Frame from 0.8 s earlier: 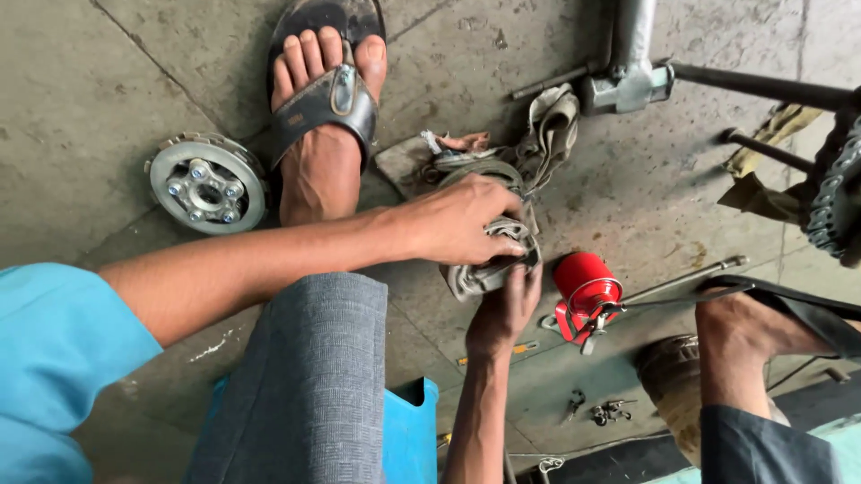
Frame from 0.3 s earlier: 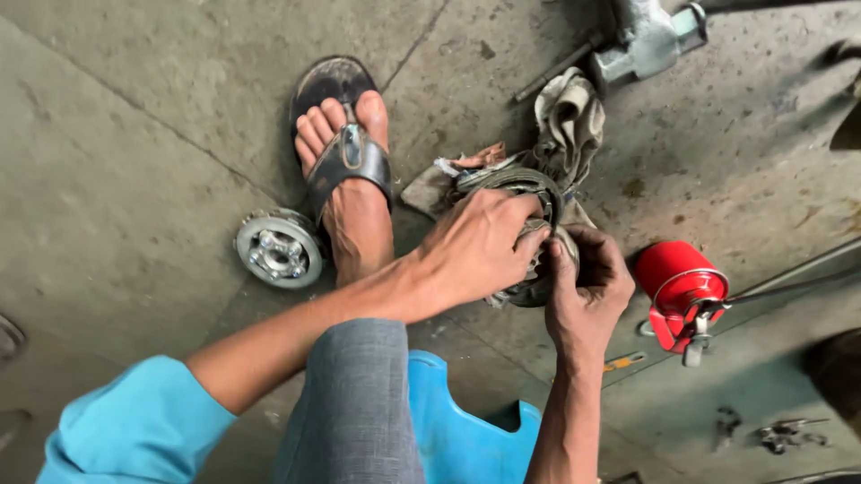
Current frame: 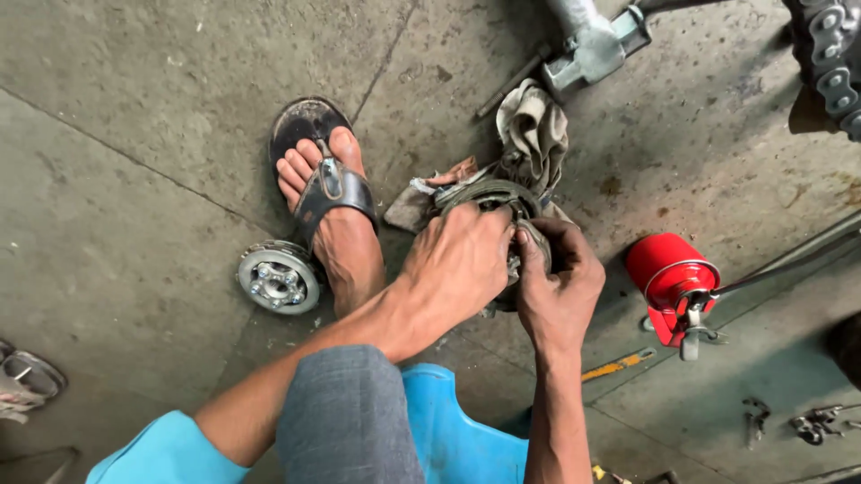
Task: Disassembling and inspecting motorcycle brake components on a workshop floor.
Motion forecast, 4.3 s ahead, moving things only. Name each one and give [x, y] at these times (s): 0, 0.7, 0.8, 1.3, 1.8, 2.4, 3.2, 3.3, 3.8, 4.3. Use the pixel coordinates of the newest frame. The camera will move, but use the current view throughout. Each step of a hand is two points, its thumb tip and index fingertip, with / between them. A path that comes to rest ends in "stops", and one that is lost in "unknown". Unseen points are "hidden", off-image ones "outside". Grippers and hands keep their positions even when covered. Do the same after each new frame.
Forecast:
round metal drum housing: [495, 239] [490, 229] [492, 239] [495, 247] [492, 240] [480, 236] [482, 251] [485, 246] [483, 257] [472, 265]
grey cleaning rag: [534, 168] [526, 161] [524, 173] [533, 180] [529, 177] [520, 175] [528, 185] [531, 180] [527, 199] [522, 204]
left hand: [508, 232]/[501, 229] [498, 231]/[497, 221] [498, 225]/[506, 209] [504, 222]/[519, 206] [499, 233]/[495, 211] [497, 238]/[493, 227] [510, 254]/[491, 239] [499, 252]/[493, 234] [496, 253]/[510, 240] [497, 271]/[500, 265]
right hand: [526, 236]/[534, 228] [528, 221]/[536, 212] [529, 226]/[533, 217] [528, 228]/[539, 225] [532, 229]/[540, 238] [527, 237]/[535, 229] [528, 252]/[531, 236] [531, 249]/[535, 234] [529, 250]/[528, 234] [514, 270]/[524, 254]

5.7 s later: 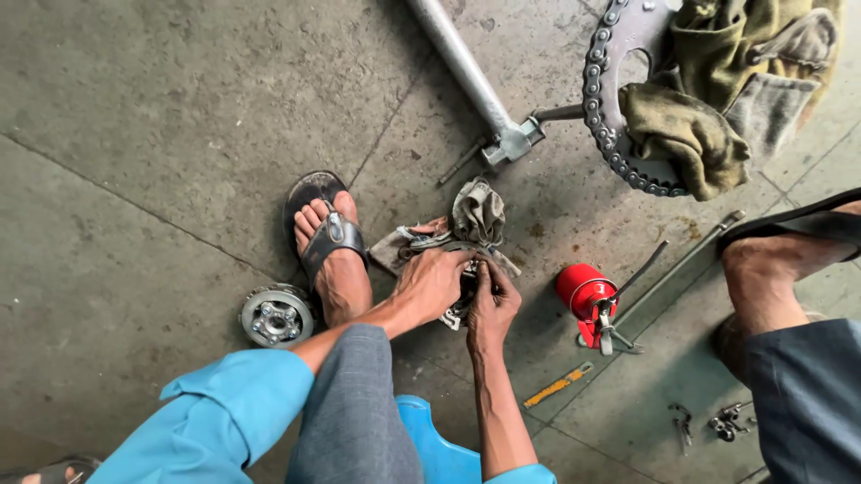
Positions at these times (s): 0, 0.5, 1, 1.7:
round metal drum housing: [457, 277] [466, 282] [461, 254] [463, 254]
grey cleaning rag: [478, 231] [481, 237] [480, 203] [482, 205]
left hand: [462, 264]/[477, 257] [470, 270]/[469, 261] [477, 261]/[457, 235] [474, 253]/[465, 243]
right hand: [483, 268]/[478, 258] [490, 271]/[486, 263] [482, 263]/[482, 251] [475, 251]/[480, 237]

